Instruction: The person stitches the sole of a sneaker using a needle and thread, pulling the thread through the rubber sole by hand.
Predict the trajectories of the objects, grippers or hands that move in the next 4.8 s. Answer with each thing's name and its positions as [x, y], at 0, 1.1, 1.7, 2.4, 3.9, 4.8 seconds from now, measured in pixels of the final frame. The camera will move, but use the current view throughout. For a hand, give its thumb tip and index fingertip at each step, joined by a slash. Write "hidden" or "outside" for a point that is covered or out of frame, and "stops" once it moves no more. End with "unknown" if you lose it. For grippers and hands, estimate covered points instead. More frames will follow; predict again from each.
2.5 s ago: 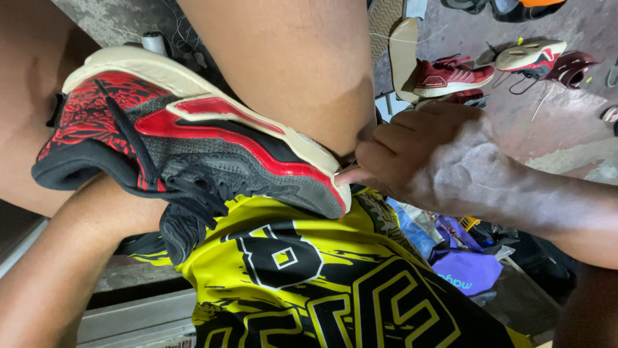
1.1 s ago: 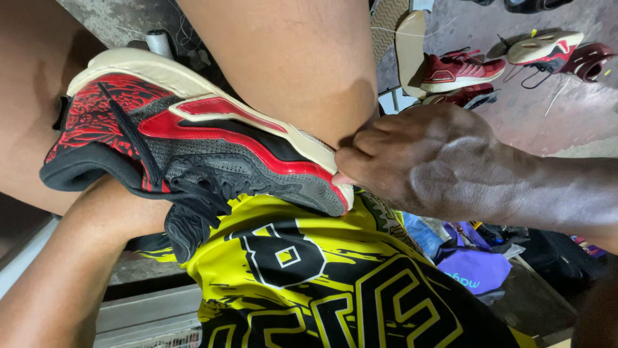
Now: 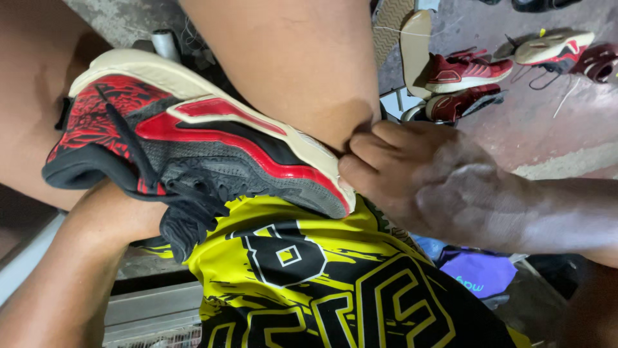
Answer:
red and black sneaker with cream sole: [201, 140] [195, 140] [192, 132] [187, 134] [177, 155] [183, 155]
stitching awl with brass handle: hidden [357, 178] [370, 180] [407, 171] [387, 174] hidden
white stitching thread: hidden [349, 178] [349, 180] [357, 172] [342, 193] [374, 121]
left hand: [208, 201]/[219, 156] [306, 244]/[287, 204] [346, 207]/[339, 170] [338, 200]/[331, 161] [362, 223]/[355, 124] [375, 251]/[346, 115]
right hand: [373, 178]/[362, 168] [395, 194]/[366, 166] [389, 178]/[377, 201] [431, 175]/[415, 175] [350, 199]/[352, 186] [464, 49]/[460, 46]

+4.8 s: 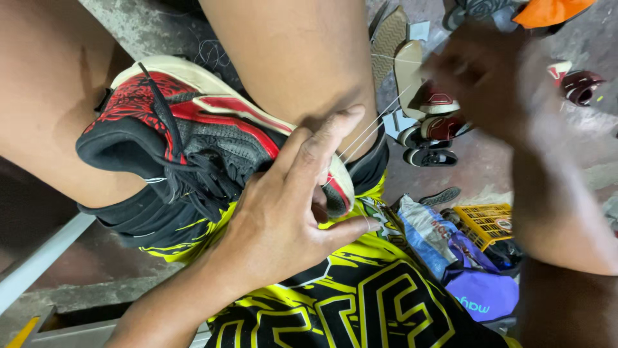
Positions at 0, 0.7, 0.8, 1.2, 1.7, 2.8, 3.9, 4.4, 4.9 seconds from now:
red and black sneaker with cream sole: [212, 135] [224, 125] [224, 125] [223, 141] [217, 140] [224, 131] [195, 125] [205, 122] [221, 107]
stitching awl with brass handle: hidden hidden [436, 174] [378, 172] [370, 169] hidden [284, 139] hidden hidden
white stitching thread: [372, 128] [381, 190] [380, 169] [363, 165] [90, 167] [55, 161] [55, 180] [353, 141] [353, 141]
left hand: [374, 234]/[350, 108] [289, 206]/[289, 173] [123, 186]/[136, 170] [171, 178]/[163, 169] [63, 156]/[68, 158] [180, 172]/[164, 173] [178, 201]/[155, 207] [141, 213]/[119, 202] [322, 179]/[315, 150]
right hand: [449, 66]/[445, 64] [410, 195]/[386, 158] [434, 193]/[410, 159] [335, 204]/[343, 152] [334, 202]/[338, 153] [381, 220]/[376, 139] [282, 161]/[308, 169] [317, 138]/[322, 169] [384, 170]/[363, 149]

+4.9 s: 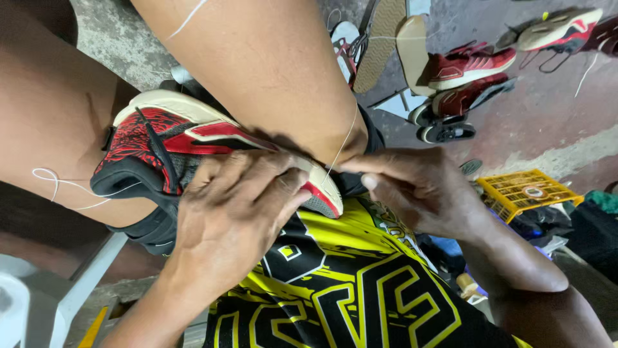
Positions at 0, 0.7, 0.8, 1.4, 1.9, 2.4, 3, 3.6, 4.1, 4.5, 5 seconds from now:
red and black sneaker with cream sole: [198, 147] [200, 137] [199, 137] [191, 138] [212, 160] [204, 158] [203, 155] [197, 157] [199, 157] [192, 158] [194, 161]
left hand: [306, 199]/[296, 172] [302, 197]/[292, 169] [302, 197]/[292, 168] [301, 192]/[291, 163] [221, 219]/[176, 190] [258, 201]/[258, 165] [262, 206]/[269, 182] [245, 219]/[261, 185] [259, 211]/[271, 185] [254, 202]/[269, 184] [249, 226]/[257, 185]
right hand: [371, 181]/[347, 164] [362, 190]/[334, 169] [364, 192]/[334, 169] [357, 200]/[330, 166] [370, 205]/[331, 182] [361, 204]/[321, 184] [360, 215]/[325, 183] [352, 211]/[321, 182] [339, 201]/[315, 180] [333, 198]/[324, 193] [329, 222]/[321, 200]

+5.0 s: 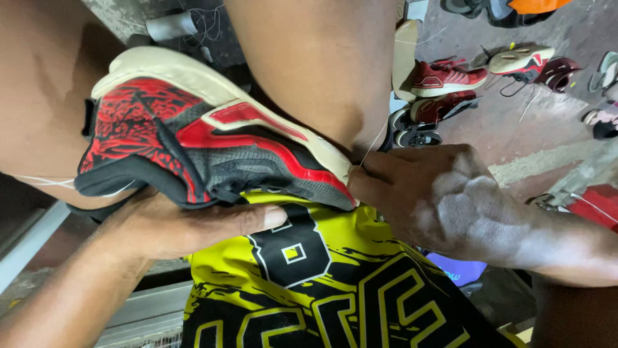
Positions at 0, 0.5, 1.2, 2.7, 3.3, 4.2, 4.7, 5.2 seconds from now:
red and black sneaker with cream sole: [212, 137] [215, 136] [205, 136] [222, 123] [232, 125] [227, 139] [222, 137] [219, 133]
stitching awl with brass handle: hidden hidden hidden [422, 155] [422, 155] [354, 162] hidden hidden
white stitching thread: [372, 147] [372, 147] [372, 147] [66, 192] [77, 174] [82, 194] [78, 199] [74, 198]
left hand: [278, 221]/[282, 173] [269, 230]/[280, 169] [261, 219]/[232, 203] [145, 259]/[138, 256] [212, 198]/[215, 185] [227, 180]/[237, 164] [231, 179]/[247, 153] [233, 176]/[245, 151]
right hand: [366, 220]/[361, 195] [381, 199]/[364, 176] [370, 189]/[358, 174] [274, 232]/[261, 222] [256, 261]/[249, 238] [392, 191]/[386, 155] [377, 184]/[363, 167] [366, 171]/[362, 169]

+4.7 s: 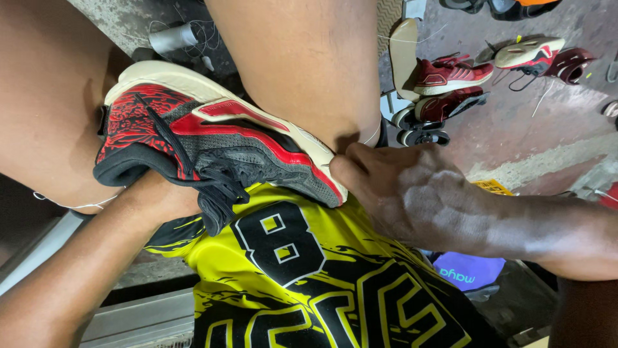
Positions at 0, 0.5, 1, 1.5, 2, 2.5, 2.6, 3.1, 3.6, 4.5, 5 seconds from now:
red and black sneaker with cream sole: [217, 143] [214, 139] [214, 137] [212, 142] [211, 145] [215, 136] [211, 137] [203, 135] [199, 134] [190, 140] [198, 138]
stitching awl with brass handle: hidden hidden hidden hidden hidden [355, 171] [359, 170] [352, 168] [359, 177] [345, 165] [395, 151]
white stitching thread: [87, 205] [82, 203] [73, 202] [79, 198] [83, 205] [349, 172] [123, 193] [346, 169] [346, 175] [333, 169] [356, 157]
left hand: [229, 183]/[244, 159] [231, 181]/[242, 156] [235, 176]/[246, 152] [232, 189]/[242, 163] [220, 191]/[227, 170] [338, 227]/[332, 184] [357, 201]/[354, 154] [347, 190]/[350, 139] [341, 193]/[343, 142] [336, 192]/[333, 145] [335, 192]/[331, 144]
right hand: [366, 183]/[351, 167] [356, 171]/[351, 169] [350, 183]/[348, 174] [370, 181]/[363, 163] [348, 177]/[386, 159] [383, 175]/[371, 164] [380, 170]/[370, 166] [385, 176]/[385, 170] [384, 176]/[348, 163] [377, 174]/[352, 159] [422, 161]/[408, 180]

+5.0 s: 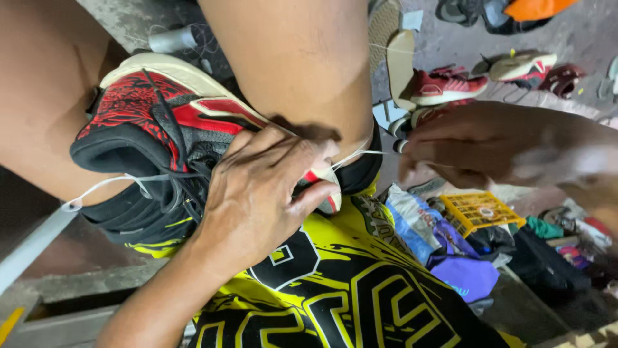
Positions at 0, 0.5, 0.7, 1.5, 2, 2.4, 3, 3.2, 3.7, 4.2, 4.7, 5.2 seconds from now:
red and black sneaker with cream sole: [198, 130] [209, 129] [203, 134] [205, 136] [212, 132] [208, 138] [222, 147] [210, 143] [220, 144] [223, 150] [220, 155] [247, 151]
stitching awl with brass handle: [391, 154] [391, 161] [381, 164] [393, 163] [391, 167] [389, 170] [386, 176] [360, 167] [367, 170] [366, 177] [369, 181] [373, 169]
white stitching thread: [352, 157] [351, 155] [351, 159] [350, 187] [382, 115] [349, 145] [370, 167] [345, 159] [58, 179] [53, 181] [110, 196] [145, 199]
left hand: [330, 188]/[328, 140] [348, 186]/[354, 137] [346, 162]/[343, 144] [349, 199]/[370, 123] [364, 217]/[354, 96] [363, 213]/[352, 89] [130, 189]/[140, 175] [184, 193]/[170, 182] outside [187, 199]/[167, 189] [102, 219]/[84, 242] [67, 213]/[66, 204]
right hand: [417, 162]/[403, 182] [421, 174]/[399, 183] [407, 177]/[391, 180] [371, 187]/[372, 182] [474, 42]/[475, 36] [437, 141]/[414, 137] [353, 212]/[358, 157] [316, 200]/[328, 152] [324, 198]/[335, 155] [325, 207]/[333, 163] [325, 210]/[332, 166] [337, 195]/[344, 153]

